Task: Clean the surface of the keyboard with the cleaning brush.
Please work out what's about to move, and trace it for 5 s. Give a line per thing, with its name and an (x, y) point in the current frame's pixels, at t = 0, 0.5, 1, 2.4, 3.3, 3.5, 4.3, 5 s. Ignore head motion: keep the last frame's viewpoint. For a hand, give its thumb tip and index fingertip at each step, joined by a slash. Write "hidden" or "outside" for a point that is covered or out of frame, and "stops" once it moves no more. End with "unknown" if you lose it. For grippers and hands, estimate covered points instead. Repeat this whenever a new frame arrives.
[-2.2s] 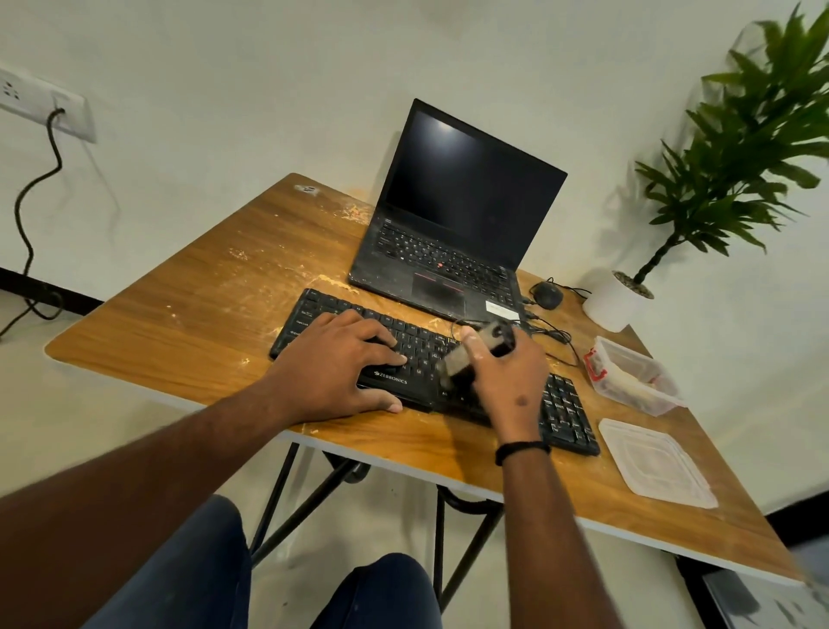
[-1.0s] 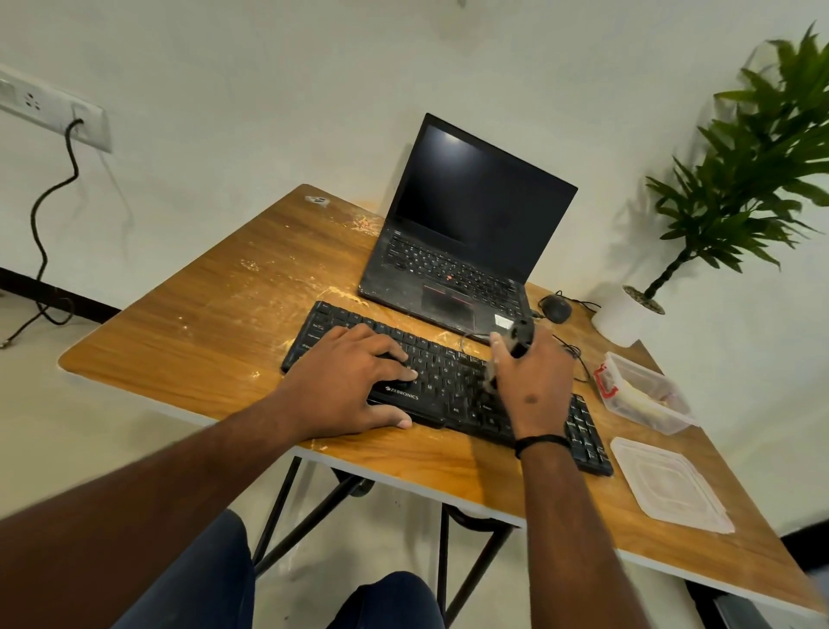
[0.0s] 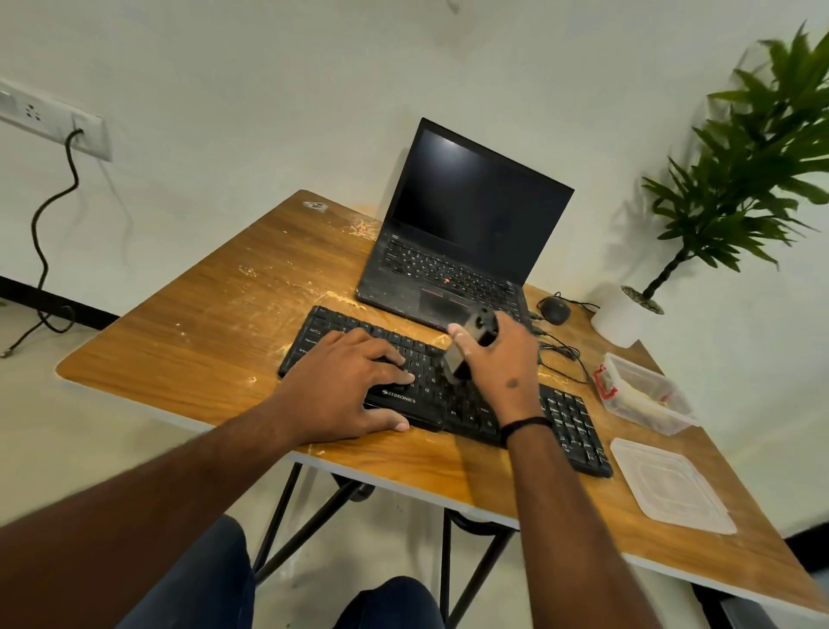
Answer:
black and grey cleaning brush: (469, 344) (452, 330) (448, 323) (488, 362) (473, 346) (486, 379) (505, 364) (474, 393)
left hand: (413, 421)/(416, 372) (411, 421)/(415, 371) (414, 420)/(418, 367) (414, 420)/(418, 370) (399, 423)/(402, 321) (395, 426)/(396, 333) stops
right hand: (455, 325)/(468, 331) (438, 311)/(452, 324) (432, 302)/(449, 317) (469, 345)/(487, 356) (464, 322)/(476, 331) (471, 360)/(487, 371) (499, 338)/(502, 351) (458, 374)/(474, 389)

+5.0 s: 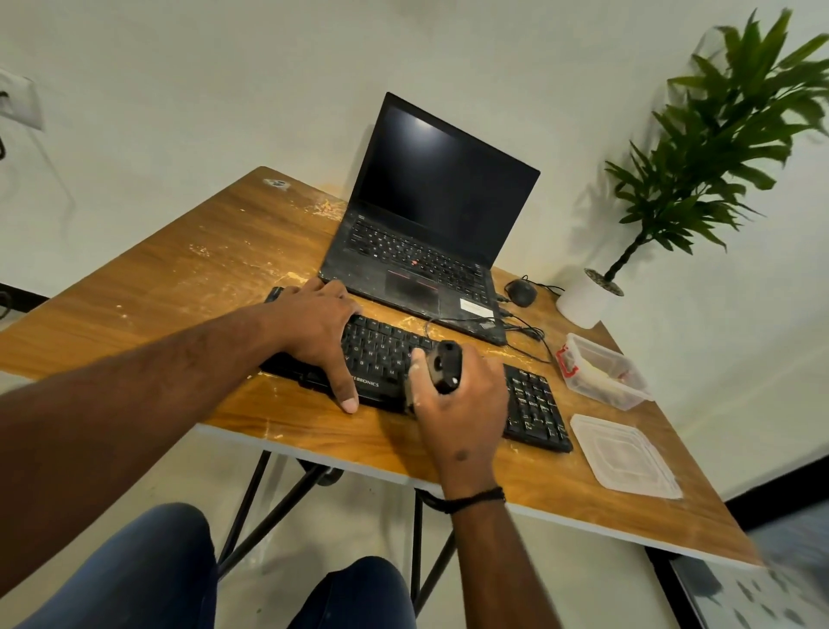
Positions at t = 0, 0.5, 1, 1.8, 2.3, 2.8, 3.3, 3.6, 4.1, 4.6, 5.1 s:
black and grey cleaning brush: (437, 372) (427, 346) (431, 315) (444, 312) (426, 322) (459, 338) (484, 349) (474, 391) (502, 392) (550, 395) (526, 397)
left hand: (354, 406)/(362, 310) (356, 404)/(365, 311) (355, 406)/(363, 307) (355, 407)/(363, 309) (354, 406)/(363, 309) (354, 406)/(364, 309) (354, 405)/(365, 310) (353, 405)/(364, 310) (357, 404)/(364, 307) (356, 405)/(366, 309) (392, 412)/(381, 318)
right hand: (420, 353)/(437, 368) (407, 328)/(422, 338) (420, 293)/(433, 311) (417, 314)/(431, 308) (405, 325)/(419, 316) (436, 340)/(451, 329) (459, 346)/(474, 346) (445, 388)/(464, 374) (477, 381)/(496, 386) (540, 372)/(558, 377) (516, 372)/(524, 393)

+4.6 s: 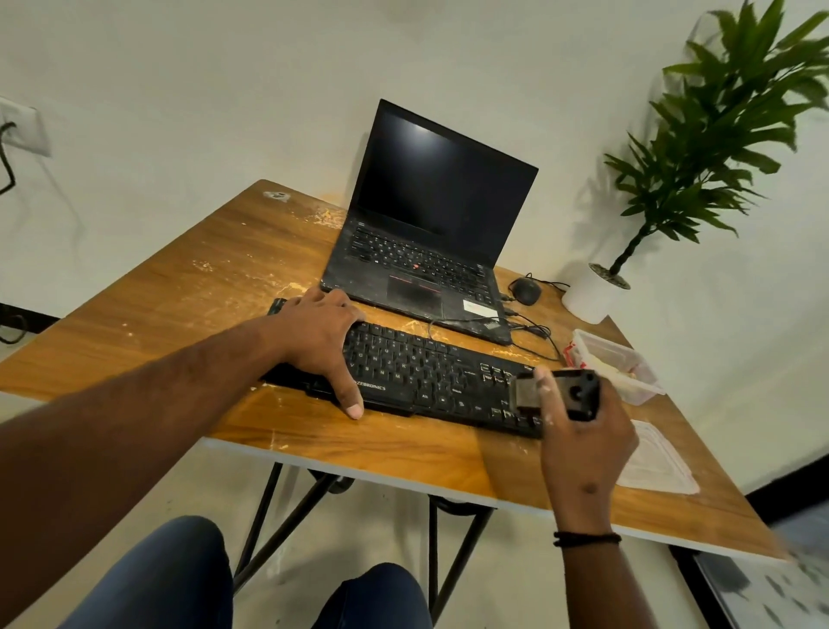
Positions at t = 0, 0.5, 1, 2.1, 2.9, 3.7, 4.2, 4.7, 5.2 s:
black and grey cleaning brush: (554, 394) (531, 397) (542, 396) (532, 376) (513, 397) (549, 391) (512, 394) (540, 377) (536, 367)
left hand: (360, 412)/(367, 315) (395, 418)/(382, 324) (491, 438)/(508, 346) (470, 436)/(502, 342) (469, 434)/(498, 338) stops
right hand: (543, 371)/(562, 375) (519, 372)/(529, 392) (531, 370)/(533, 391) (515, 359)/(525, 369) (493, 378)/(503, 394) (534, 368)/(541, 383) (491, 379)/(501, 395) (522, 357)/(531, 368) (515, 347)/(527, 351)

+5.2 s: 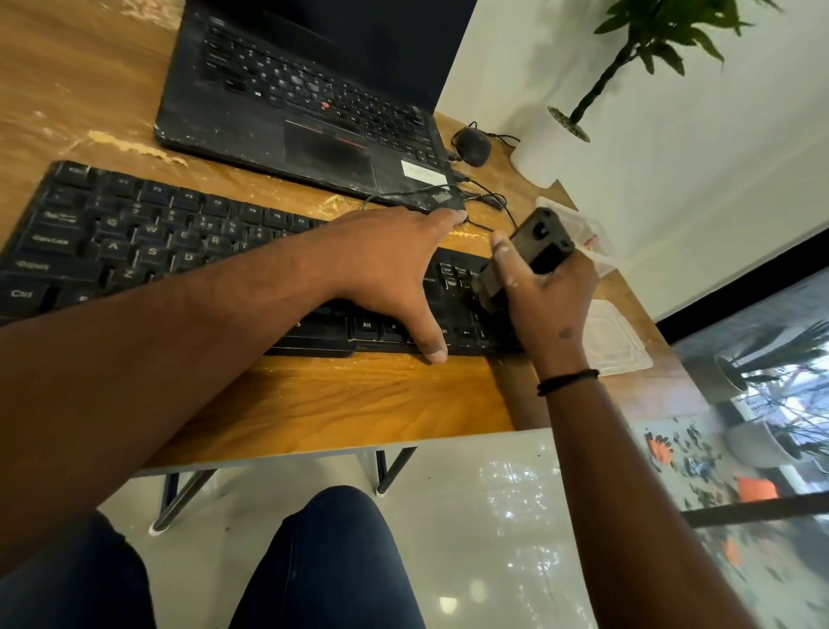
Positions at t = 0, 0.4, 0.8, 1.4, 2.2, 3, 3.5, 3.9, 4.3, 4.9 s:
black and grey cleaning brush: (523, 257) (486, 245) (498, 238) (496, 264) (485, 213) (511, 232) (501, 226) (493, 213) (505, 237) (476, 212)
left hand: (441, 360)/(466, 208) (440, 361)/(467, 201) (446, 362)/(466, 180) (449, 352)/(459, 171) (444, 358)/(457, 183) (448, 357)/(467, 187) (452, 357)/(466, 189) (452, 359)/(461, 192) (453, 361)/(461, 189) (448, 356)/(456, 182)
right hand: (494, 229)/(513, 235) (460, 224)/(472, 236) (472, 209)/(481, 216) (455, 251)/(487, 277) (457, 191)/(472, 223) (486, 215)/(499, 228) (477, 205)/(486, 221) (464, 187)/(471, 219) (485, 202)/(488, 223) (449, 201)/(460, 227)

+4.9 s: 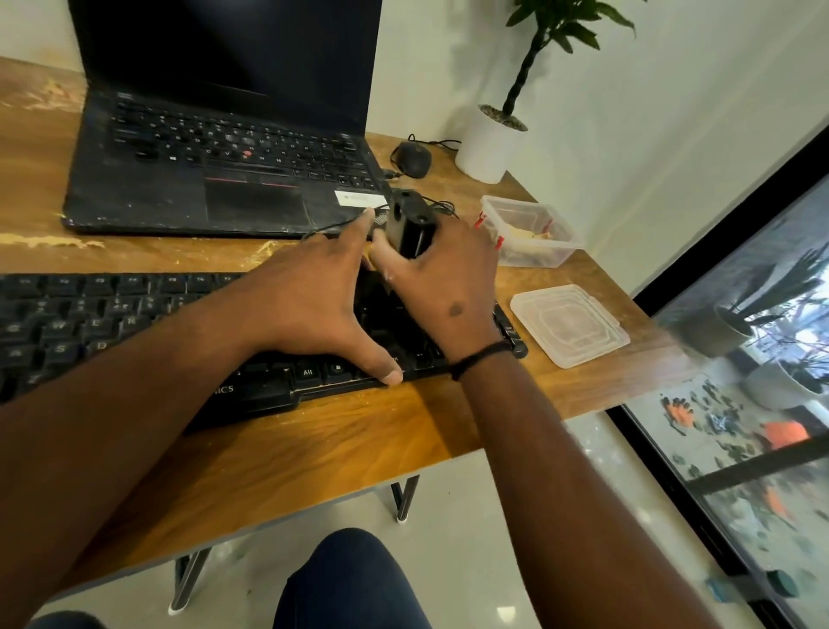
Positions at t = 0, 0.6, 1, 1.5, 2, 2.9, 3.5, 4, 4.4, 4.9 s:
black and grey cleaning brush: (404, 233) (442, 257) (425, 300) (420, 299) (437, 291) (445, 275) (502, 265) (581, 304) (563, 305) (503, 273)
left hand: (400, 387)/(380, 207) (405, 387)/(388, 209) (404, 388)/(386, 206) (405, 388)/(386, 206) (404, 389)/(387, 209) (404, 394)/(391, 214) (407, 393)/(397, 210) (488, 381)/(463, 309) (482, 381)/(454, 324) (471, 377)/(447, 328)
right hand: (374, 228)/(393, 251) (405, 238)/(432, 237) (397, 325)/(397, 283) (408, 312)/(390, 274) (427, 315)/(410, 272) (433, 306)/(419, 266) (479, 266)/(499, 248) (571, 283)/(594, 285) (555, 288)/(558, 291) (477, 271)/(486, 256)

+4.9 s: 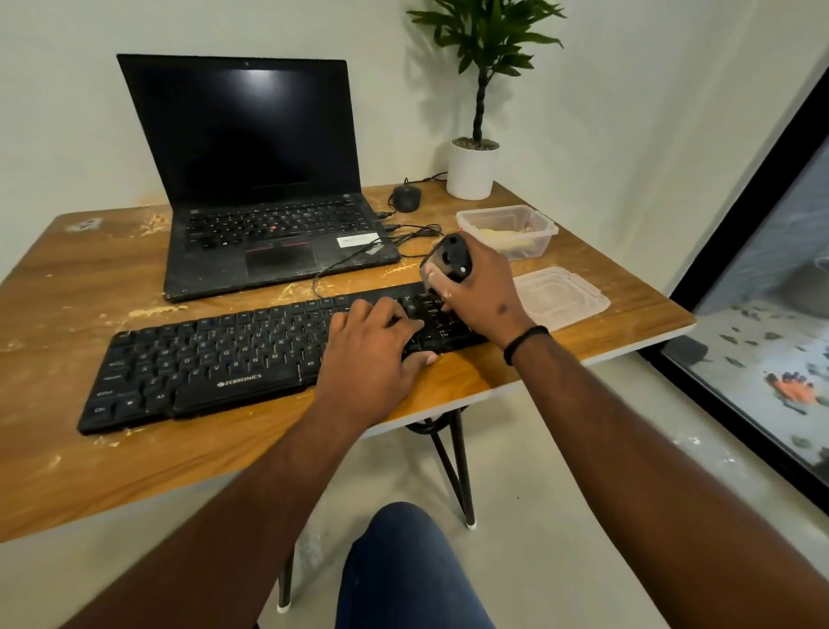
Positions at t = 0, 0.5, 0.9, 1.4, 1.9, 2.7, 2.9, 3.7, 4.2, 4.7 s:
black and grey cleaning brush: (446, 265) (431, 259) (430, 280) (448, 290) (462, 282) (521, 272) (499, 293) (498, 262) (484, 260) (491, 247)
right hand: (422, 267)/(432, 255) (411, 262)/(421, 260) (409, 276)/(421, 275) (426, 290)/(435, 280) (441, 289)/(448, 282) (499, 276)/(507, 271) (485, 284)/(489, 284) (480, 262)/(487, 257) (464, 259)/(471, 253) (476, 243)/(477, 243)

